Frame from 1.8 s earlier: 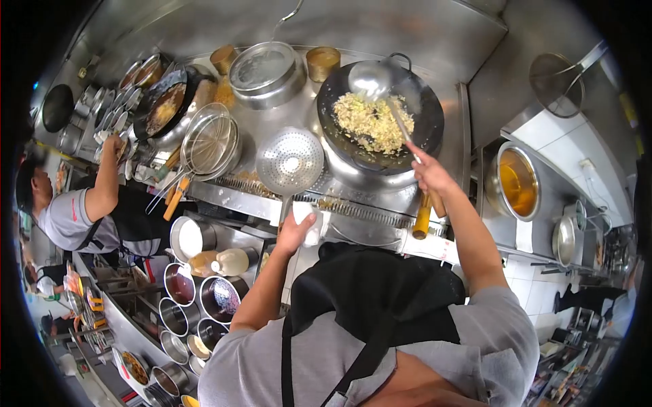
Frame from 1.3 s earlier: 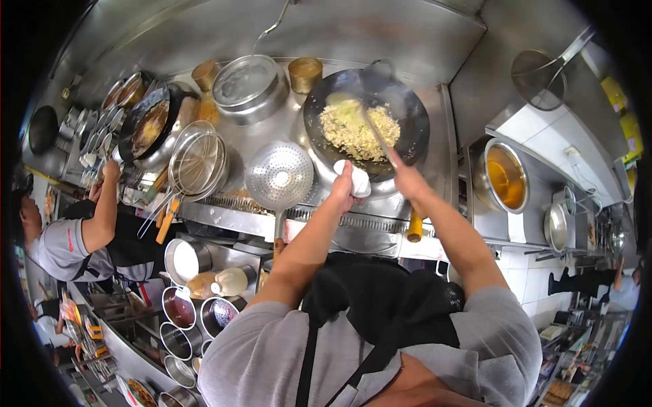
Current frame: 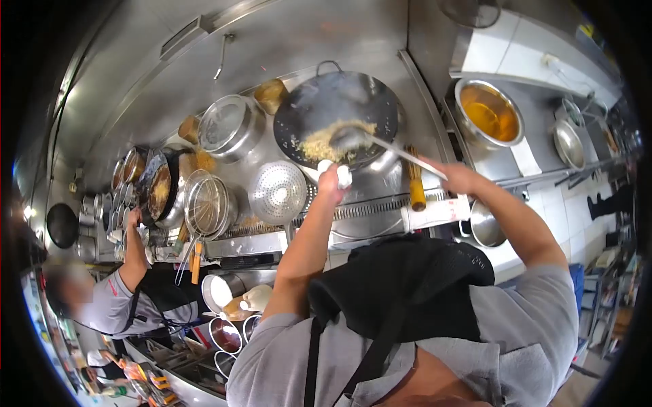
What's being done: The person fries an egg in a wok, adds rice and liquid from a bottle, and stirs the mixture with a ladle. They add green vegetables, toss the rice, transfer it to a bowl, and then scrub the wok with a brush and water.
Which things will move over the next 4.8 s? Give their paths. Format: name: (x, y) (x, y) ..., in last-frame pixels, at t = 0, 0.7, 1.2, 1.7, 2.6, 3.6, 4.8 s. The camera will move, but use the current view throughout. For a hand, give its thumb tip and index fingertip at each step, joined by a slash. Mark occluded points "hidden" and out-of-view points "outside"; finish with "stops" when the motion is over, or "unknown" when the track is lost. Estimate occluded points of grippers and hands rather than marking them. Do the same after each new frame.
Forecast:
black wok: (337, 121) (339, 140) (335, 115) (335, 115) (333, 119) (328, 150) (332, 155)
long steel ladle: (385, 146) (367, 102) (366, 123) (338, 107) (380, 130) (466, 130) (366, 171)
white cloth: (336, 172) (335, 213) (321, 231) (300, 238) (340, 169) (324, 203) (335, 202)
left hand: (335, 163)/(341, 165) (342, 208)/(342, 203) (320, 222)/(325, 221) (299, 231)/(302, 231) (336, 159)/(342, 161) (332, 202)/(333, 199) (338, 191)/(339, 194)
right hand: (448, 183)/(423, 158) (424, 141)/(400, 118) (388, 148)/(380, 136) (374, 137)/(359, 125) (450, 157)/(418, 138) (484, 201)/(478, 164) (388, 173)/(380, 167)

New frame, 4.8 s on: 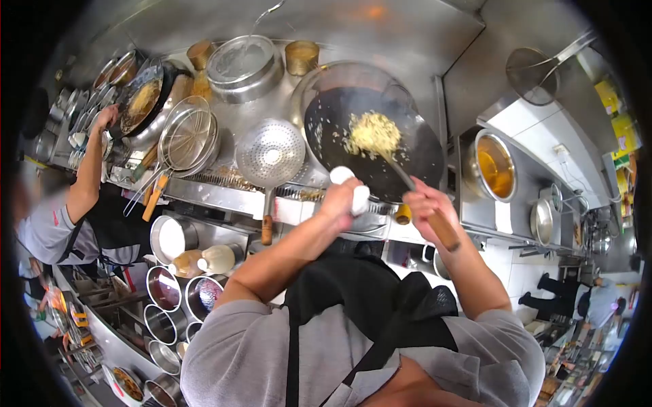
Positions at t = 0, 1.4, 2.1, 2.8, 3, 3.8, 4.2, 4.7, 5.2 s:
black wok: (374, 143) (369, 119) (367, 112) (358, 155) (356, 123) (365, 122) (355, 121) (358, 123) (361, 110)
long steel ladle: (399, 173) (418, 146) (438, 149) (428, 154) (433, 161) (408, 156) (430, 161) (391, 155) (417, 130)
white cloth: (352, 189) (360, 167) (351, 193) (341, 215) (338, 184) (350, 172) (342, 181) (332, 173) (291, 203)
left hand: (360, 179)/(360, 183) (355, 161)/(361, 166) (355, 194)/(348, 185) (341, 196)/(344, 201) (341, 183)/(340, 181) (352, 169)/(355, 173) (348, 179)/(346, 177) (335, 164)/(336, 169) (296, 213)/(283, 198)
right hand: (421, 185)/(413, 175) (449, 179)/(433, 161) (462, 186)/(448, 166) (456, 195)/(444, 174) (464, 205)/(451, 182) (435, 192)/(425, 171) (456, 197)/(445, 177) (420, 177)/(410, 163) (442, 155)/(430, 142)

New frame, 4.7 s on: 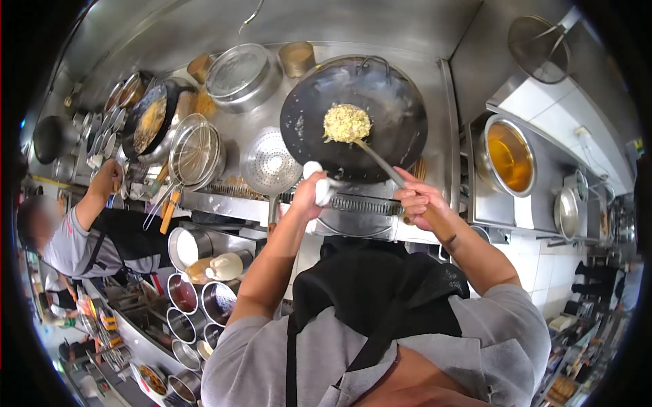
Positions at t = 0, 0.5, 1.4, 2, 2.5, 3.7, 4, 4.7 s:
black wok: (354, 122) (358, 106) stops
long steel ladle: (377, 159) (412, 125) outside outside outside (404, 114) (318, 57) (289, 54)
white cloth: (319, 182) (293, 209) hidden hidden hidden (295, 217) stops
left hand: (323, 171)/(326, 176) (300, 218)/(287, 204) (367, 405)/outside (386, 406)/outside (383, 399)/(378, 400) (328, 359)/(323, 356) (315, 344)/(309, 340) (283, 341)/(280, 338)
right hand: (409, 181)/(399, 166) (441, 151)/(429, 137) outside/(327, 405) outside outside (429, 178)/(431, 151) (346, 77)/(334, 64) (318, 92)/(309, 68)

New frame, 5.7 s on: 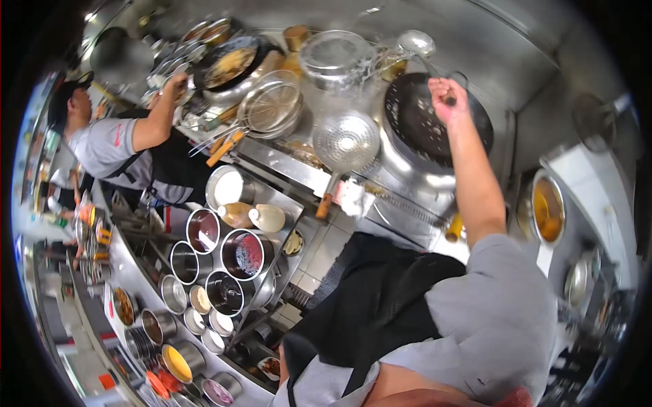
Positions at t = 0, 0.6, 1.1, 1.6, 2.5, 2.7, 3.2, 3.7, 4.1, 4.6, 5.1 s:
long steel ladle: (429, 66) (487, 189) (480, 178) (491, 156) (350, 48) (370, 47) (455, 122) (476, 150) (472, 132) (469, 128) (491, 209)
left hand: (278, 323)/(281, 323) (297, 293)/(294, 287) (311, 290)/(308, 284) (292, 286)/(292, 284) (308, 325)/(301, 322) (299, 325)/(292, 321) (279, 300)/(279, 296) (294, 290)/(294, 286) (334, 277)/(333, 274) (347, 228)/(345, 220) (359, 202)/(348, 181)
right hand: (443, 79)/(441, 81) (501, 233)/(503, 211) (484, 248)/(492, 222) (493, 218)/(503, 189) (353, 49)/(354, 51) (379, 48)/(378, 51) (466, 126)/(460, 128) (463, 198)/(475, 172) (484, 172)/(475, 157) (472, 185)/(479, 157) (465, 263)/(483, 243)

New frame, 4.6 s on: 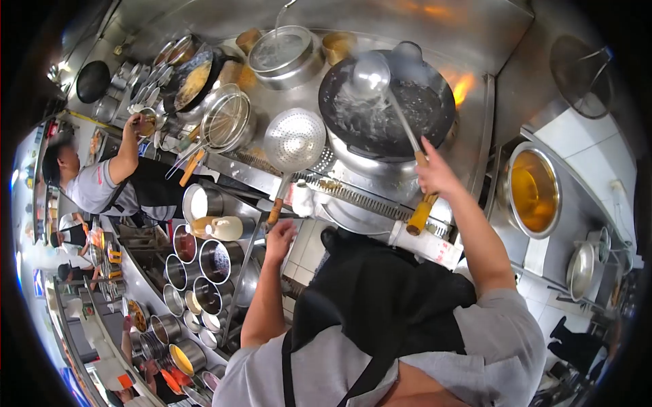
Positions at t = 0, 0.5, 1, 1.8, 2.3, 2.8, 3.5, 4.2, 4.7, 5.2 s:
black wok: (387, 105) (387, 105) (387, 105) (380, 100) (377, 99) stops
long steel ladle: (397, 110) (446, 198) (439, 184) stops
white cloth: (302, 200) (304, 194) (306, 166) (319, 121) (320, 120) (320, 120) (318, 118) (319, 122) (321, 124) (283, 158)
bamboo wok brush: (422, 213) (422, 213) (426, 199) (367, 125) (391, 144) (400, 137) (426, 92) (383, 145) (353, 101) (359, 96)
left hand: (292, 232)/(292, 223) (307, 203)/(296, 183) (301, 154)/(315, 158) (325, 123)/(305, 119) (324, 124)/(307, 119) (324, 123)/(306, 118) (326, 120)/(308, 116) (327, 120)/(308, 116) (326, 124)/(309, 118) (284, 148)/(288, 149)
right hand: (418, 174)/(425, 141) (428, 259)/(447, 237) (414, 219)/(426, 206) (379, 128)/(379, 115) (403, 145)/(397, 136) (405, 134)/(403, 126) (430, 106)/(434, 99) (393, 140)/(393, 132) (362, 117)/(368, 108) (369, 107)/(375, 99)

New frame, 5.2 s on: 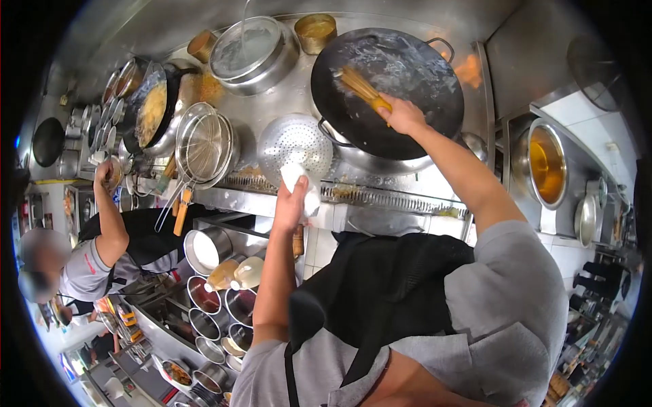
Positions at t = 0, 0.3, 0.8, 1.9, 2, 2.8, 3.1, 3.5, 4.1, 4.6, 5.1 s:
black wok: (387, 94) (387, 94) (388, 92) (377, 113) (377, 115) (430, 117) (472, 133) (381, 101) (388, 89) stops
white cloth: (301, 186) (295, 198) (324, 128) (302, 144) (300, 143) (373, 141) (443, 185) (304, 132) (372, 155) (371, 155) (339, 185)
bamboo wok brush: (366, 91) (360, 127) (373, 86) (493, 184) (498, 192) (504, 174) (473, 166) (509, 132) (415, 52) (490, 24) (446, 69)
left hand: (302, 177)/(304, 175) (294, 189)/(301, 187) (339, 128)/(310, 126) (309, 151)/(298, 137) (310, 151)/(299, 137) (389, 154)/(358, 129) (432, 205)/(440, 163) (318, 141)/(303, 129) (384, 153)/(367, 152) (382, 157)/(365, 155) (347, 190)/(339, 175)
right hand: (383, 105)/(385, 93) (380, 132)/(379, 123) (388, 107)/(392, 97) (504, 208)/(506, 192) (506, 213)/(509, 200) (510, 193)/(510, 177) (478, 172)/(473, 165) (516, 148)/(513, 137) (399, 64)/(413, 59) (478, 44)/(493, 38) (451, 85)/(457, 75)

